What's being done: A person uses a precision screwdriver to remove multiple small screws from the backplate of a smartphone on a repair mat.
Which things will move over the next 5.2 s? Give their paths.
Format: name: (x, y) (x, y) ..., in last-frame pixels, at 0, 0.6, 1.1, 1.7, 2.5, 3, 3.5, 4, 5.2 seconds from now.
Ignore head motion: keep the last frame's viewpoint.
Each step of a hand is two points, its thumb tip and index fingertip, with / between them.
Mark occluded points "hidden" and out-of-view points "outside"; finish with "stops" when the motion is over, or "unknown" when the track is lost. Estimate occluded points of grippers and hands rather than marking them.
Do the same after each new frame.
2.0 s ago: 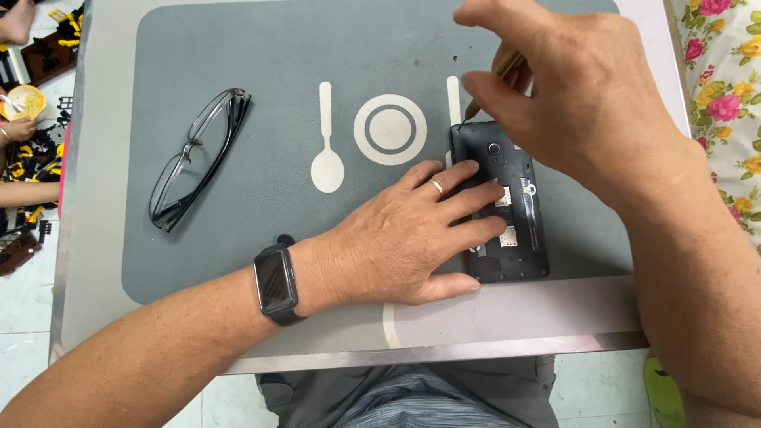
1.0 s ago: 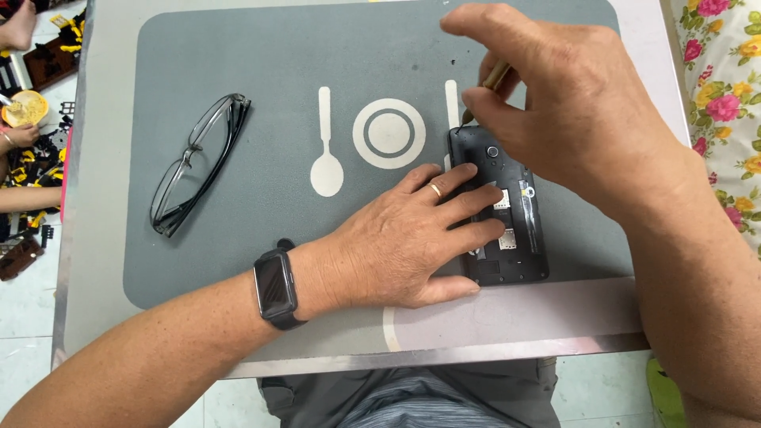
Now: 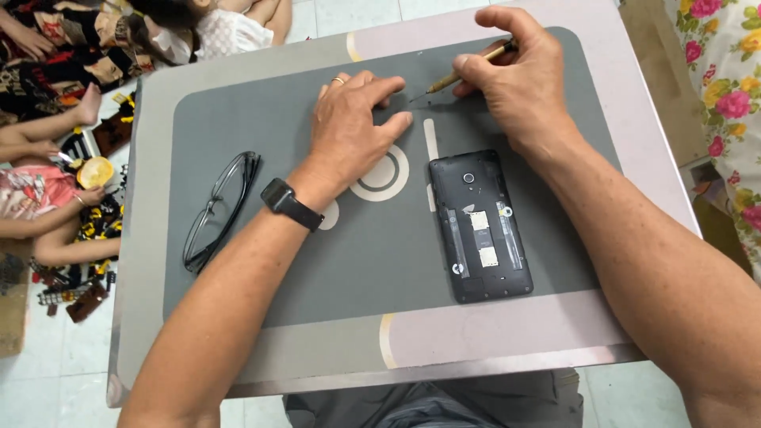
brass precision screwdriver: (466, 69) (469, 66) (541, 34) (549, 115) (535, 119) (515, 112) (522, 113) stops
left hand: (407, 115)/(404, 88) (408, 97)/(411, 108) (380, 78)/(385, 98) (454, 230)/(448, 191) (454, 233)/(450, 193) (462, 253)/(467, 225) (463, 254)/(470, 224) (488, 339)/(517, 284) (495, 364)/(516, 300)
right hand: (457, 59)/(471, 20) (454, 61)/(467, 19) (527, 8)/(553, 25) (529, 86)/(528, 57) (510, 100)/(511, 68) (507, 108)/(478, 75) (504, 109)/(483, 75) (530, 118)/(478, 81) (524, 117)/(488, 74)

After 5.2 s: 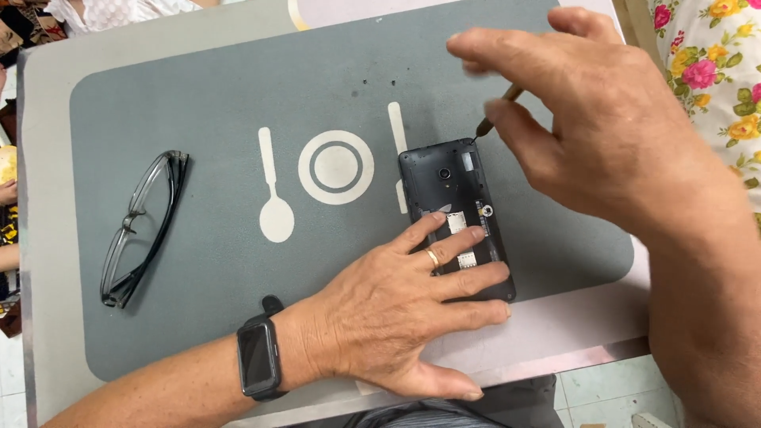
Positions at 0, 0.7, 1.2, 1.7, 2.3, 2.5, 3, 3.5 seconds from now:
brass precision screwdriver: (507, 100) (510, 90) (515, 83) (511, 93) (506, 101) (513, 94) (509, 98) (514, 96)
left hand: (480, 390)/(499, 313) (506, 390)/(518, 354) unknown
right hand: (506, 101)/(463, 48) (515, 89)/(479, 41) (494, 38)/(548, 88) (507, 82)/(521, 101) (502, 88)/(462, 78) (494, 83)/(507, 103) (513, 97)/(463, 51) (489, 87)/(486, 60)

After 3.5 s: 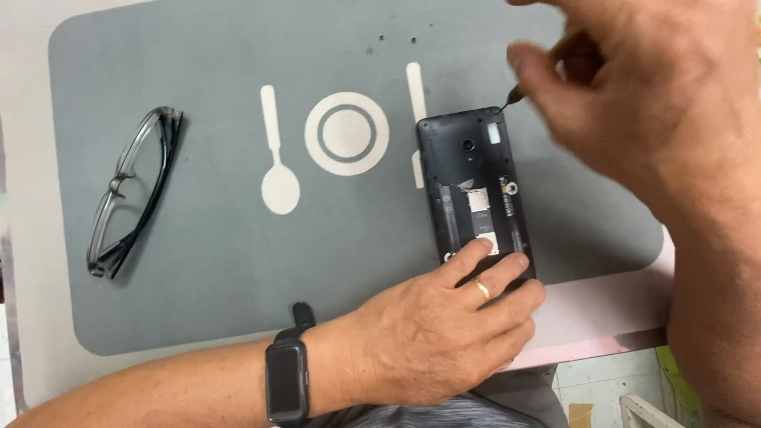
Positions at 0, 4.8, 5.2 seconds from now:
brass precision screwdriver: (552, 59) hidden (536, 52)
left hand: (506, 331)/(509, 320) (439, 254)/(461, 234) (457, 303)/(474, 240)

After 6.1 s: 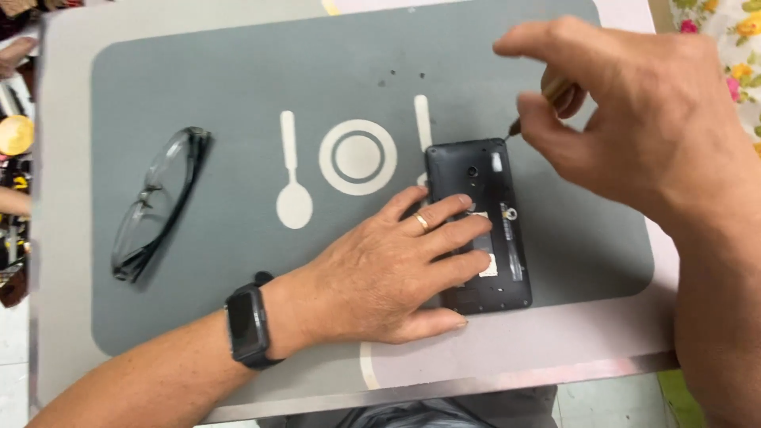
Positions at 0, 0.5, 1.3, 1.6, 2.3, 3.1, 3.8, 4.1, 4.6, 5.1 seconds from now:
brass precision screwdriver: (547, 95) (550, 92) (549, 94) (553, 92) (555, 95) (563, 95) (519, 93) (477, 81) (471, 63) (488, 92)
black smartphone: (479, 226) (481, 226) (482, 227) (483, 226) (484, 225) (487, 225) (446, 205) (422, 195) (410, 186) (424, 221)
left hand: (461, 322)/(476, 264) (460, 319)/(476, 263) (460, 321)/(480, 262) (466, 322)/(483, 260) (472, 324)/(485, 256) (478, 316)/(483, 258) (433, 297)/(481, 272) (440, 269)/(462, 245) (441, 286)/(464, 201) (456, 320)/(479, 249)
right hand: (536, 87)/(506, 53) (535, 80)/(514, 50) (548, 98)/(510, 38) (546, 88)/(513, 42) (511, 82)/(521, 44) (557, 81)/(528, 47) (525, 88)/(491, 67) (487, 75)/(454, 57) (495, 48)/(446, 8) (469, 79)/(451, 40)

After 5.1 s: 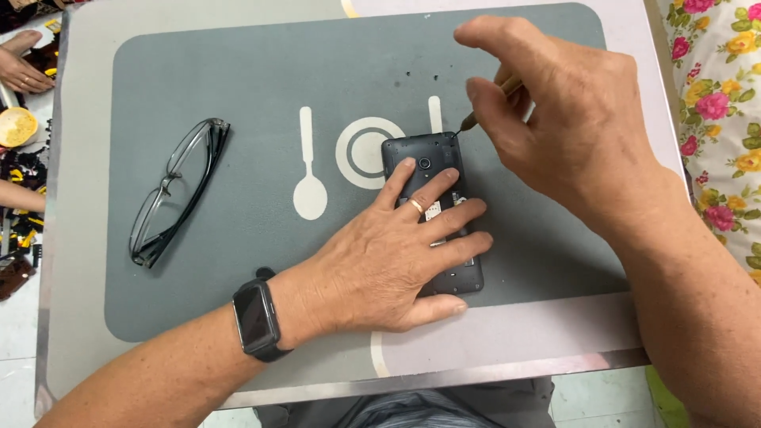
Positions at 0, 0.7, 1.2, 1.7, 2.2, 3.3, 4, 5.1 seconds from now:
brass precision screwdriver: (499, 92) (500, 100) (501, 97) (501, 99) (492, 95) (500, 93) (499, 90) (517, 34)
tiny black screw: (454, 136) (454, 136) (454, 136) (454, 136) (454, 136) (454, 136) (454, 136) (464, 58)
left hand: (462, 310)/(486, 242) (466, 307)/(482, 243) (470, 302)/(487, 238) (470, 301)/(485, 236) (474, 302)/(487, 237) (474, 302)/(486, 236) (471, 305)/(487, 237) (441, 145)/(440, 128)
right hand: (481, 79)/(467, 41) (485, 85)/(465, 50) (501, 94)/(470, 37) (496, 70)/(478, 49) (491, 69)/(454, 38) (496, 69)/(473, 53) (504, 79)/(470, 42) (529, 18)/outside

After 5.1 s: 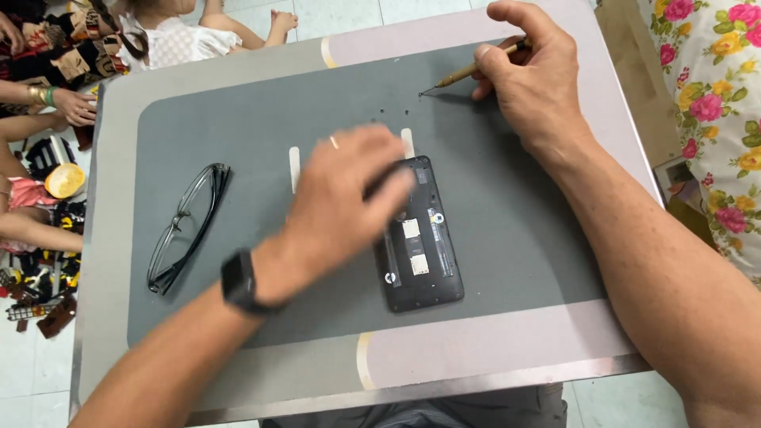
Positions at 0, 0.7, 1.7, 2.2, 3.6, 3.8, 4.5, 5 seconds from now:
brass precision screwdriver: (476, 67) (483, 64) (497, 58) (498, 58) (493, 59) (490, 59) (461, 165) (459, 170)
left hand: (406, 171)/(404, 157) (411, 88)/(422, 89) (407, 104)/(412, 106) (408, 79)/(413, 88) (337, 146)/(346, 141) (357, 188)/(360, 174) (348, 196)/(358, 174) (358, 197)/(373, 163)
right hand: (482, 53)/(484, 15) (488, 54)/(486, 16) (513, 42)/(506, 14) (513, 40)/(507, 14) (510, 37)/(512, 55) (542, 39)/(542, 60) (458, 120)/(432, 121) (457, 129)/(423, 134)

